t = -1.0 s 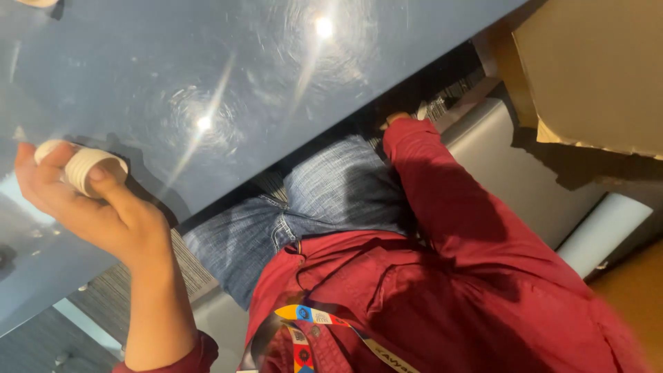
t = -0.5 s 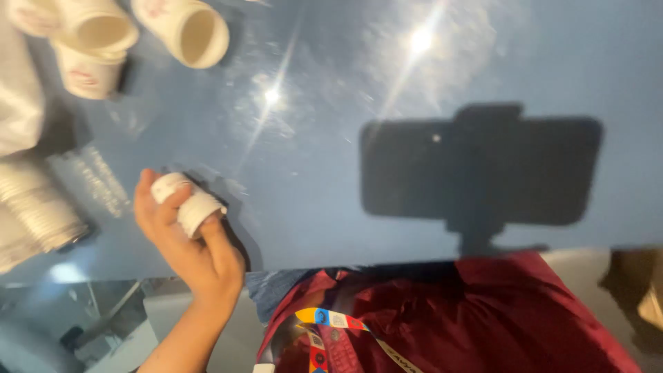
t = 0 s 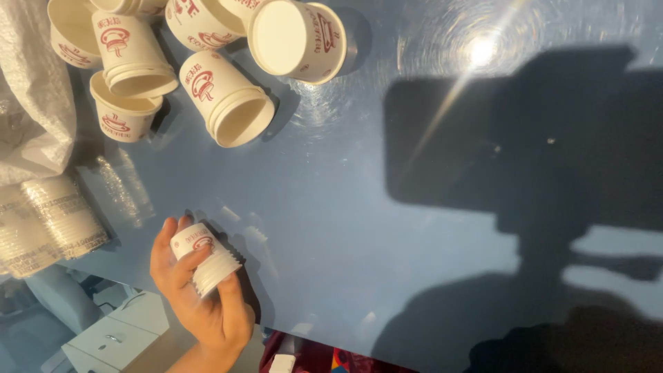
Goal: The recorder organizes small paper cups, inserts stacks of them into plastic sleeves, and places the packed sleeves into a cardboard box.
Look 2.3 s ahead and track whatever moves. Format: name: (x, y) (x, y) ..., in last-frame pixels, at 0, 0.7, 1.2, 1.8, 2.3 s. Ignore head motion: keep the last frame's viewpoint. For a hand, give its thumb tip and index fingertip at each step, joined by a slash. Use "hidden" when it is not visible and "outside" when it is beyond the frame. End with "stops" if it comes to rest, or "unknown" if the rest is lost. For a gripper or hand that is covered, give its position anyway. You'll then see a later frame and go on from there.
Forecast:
short stack of paper cups: (205, 258) (233, 254) (101, 152) (128, 50) (125, 63)
small white paper cup: hidden (580, 223) outside outside outside
left hand: (224, 268)/(200, 244) (255, 263)/(233, 233) (162, 138)/(46, 126) (194, 55)/(140, 45) (132, 58)/(30, 33)

